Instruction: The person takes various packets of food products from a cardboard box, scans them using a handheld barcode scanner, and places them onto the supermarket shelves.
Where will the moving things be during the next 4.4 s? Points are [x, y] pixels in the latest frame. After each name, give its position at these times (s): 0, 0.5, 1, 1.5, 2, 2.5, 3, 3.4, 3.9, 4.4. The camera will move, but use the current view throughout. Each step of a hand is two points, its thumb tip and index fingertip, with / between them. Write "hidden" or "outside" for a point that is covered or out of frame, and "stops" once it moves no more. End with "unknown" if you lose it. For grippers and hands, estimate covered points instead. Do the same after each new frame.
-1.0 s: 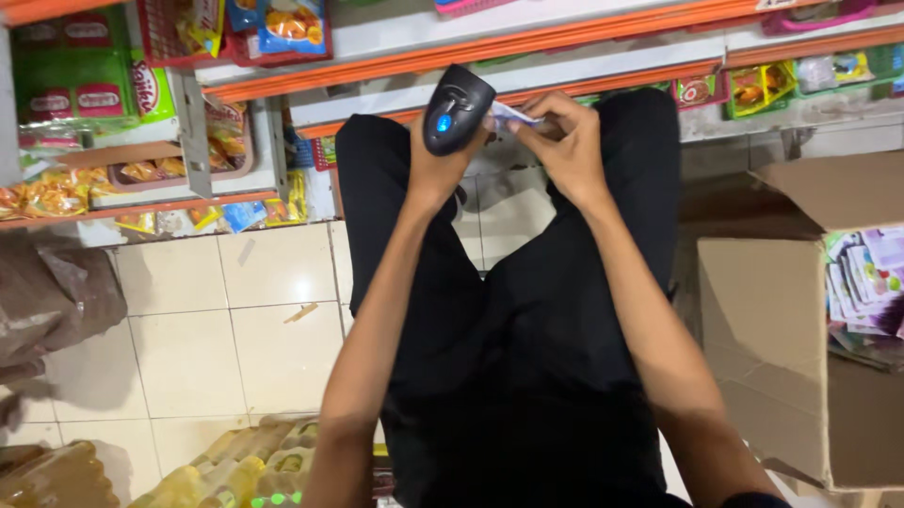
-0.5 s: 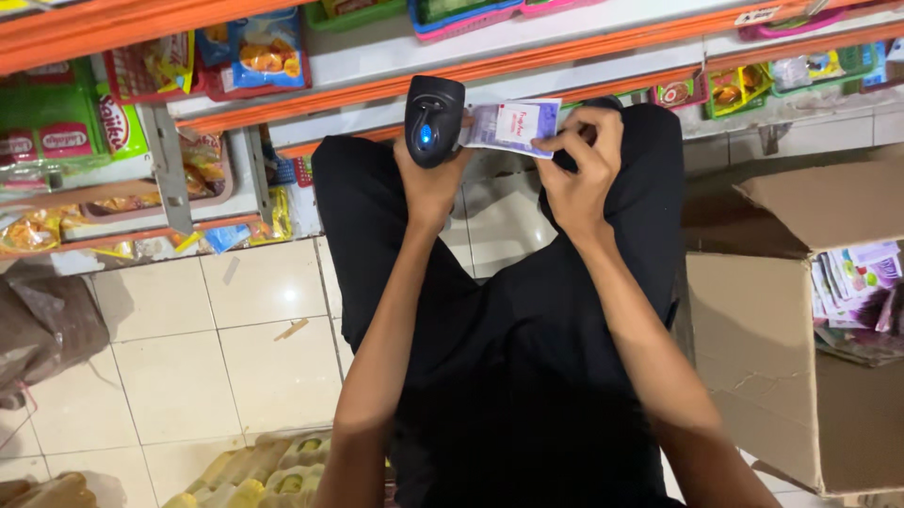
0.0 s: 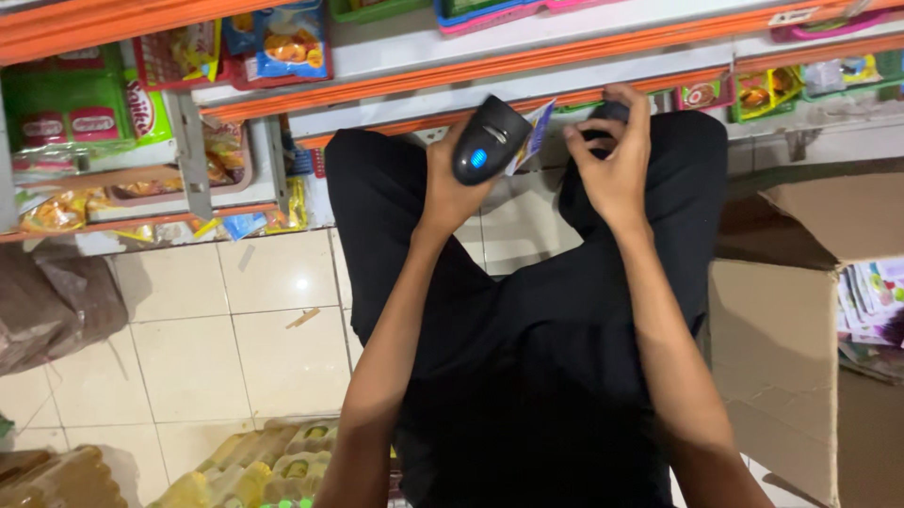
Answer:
black handheld barcode scanner: [489, 141] [420, 127] [514, 180] [535, 231] [517, 185] [506, 190] [465, 171] [425, 177] [203, 102] hidden
purple and white jelly powder packet: [534, 135] [521, 124] [535, 140] [549, 156] [568, 132] [562, 138] [525, 154] [487, 175] outside hidden
left hand: [506, 158]/[496, 128] [477, 137]/[462, 130] [492, 175]/[504, 153] [530, 211]/[541, 203] [507, 192]/[509, 162] [499, 199]/[500, 181] [488, 196]/[480, 162] [459, 191]/[450, 188] [311, 142]/[301, 114] unknown
right hand: [568, 131]/[607, 91] [573, 127]/[592, 102] [575, 137]/[560, 138] [563, 154]/[564, 134] [573, 144]/[584, 124] [566, 147]/[576, 128] [532, 164]/[536, 134] [482, 192]/[493, 141] [594, 75]/[502, 131] unknown

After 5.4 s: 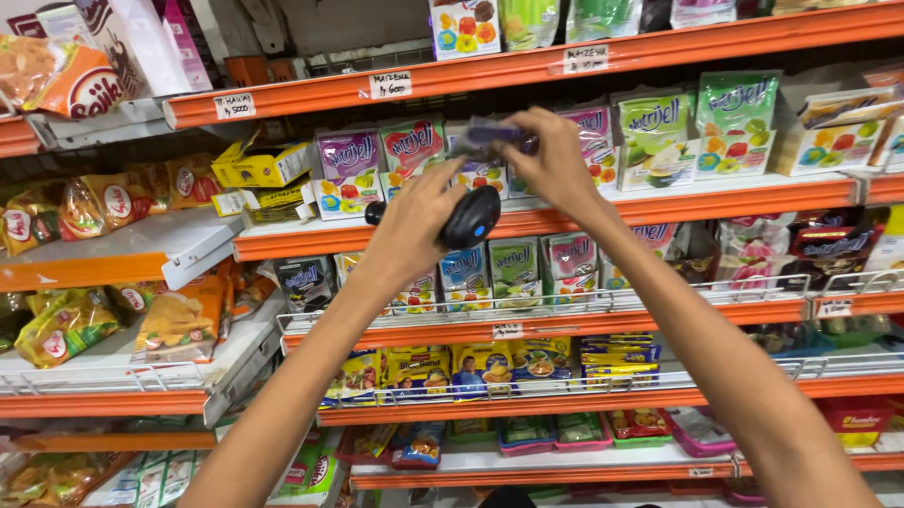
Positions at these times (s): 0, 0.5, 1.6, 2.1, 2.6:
black handheld barcode scanner: [463, 219] [475, 221] [760, 491] outside outside
left hand: [455, 227]/[466, 186] [457, 226]/[474, 193] [740, 491]/[766, 464] outside outside
right hand: [501, 144]/[506, 127] [478, 127]/[484, 102] outside outside outside

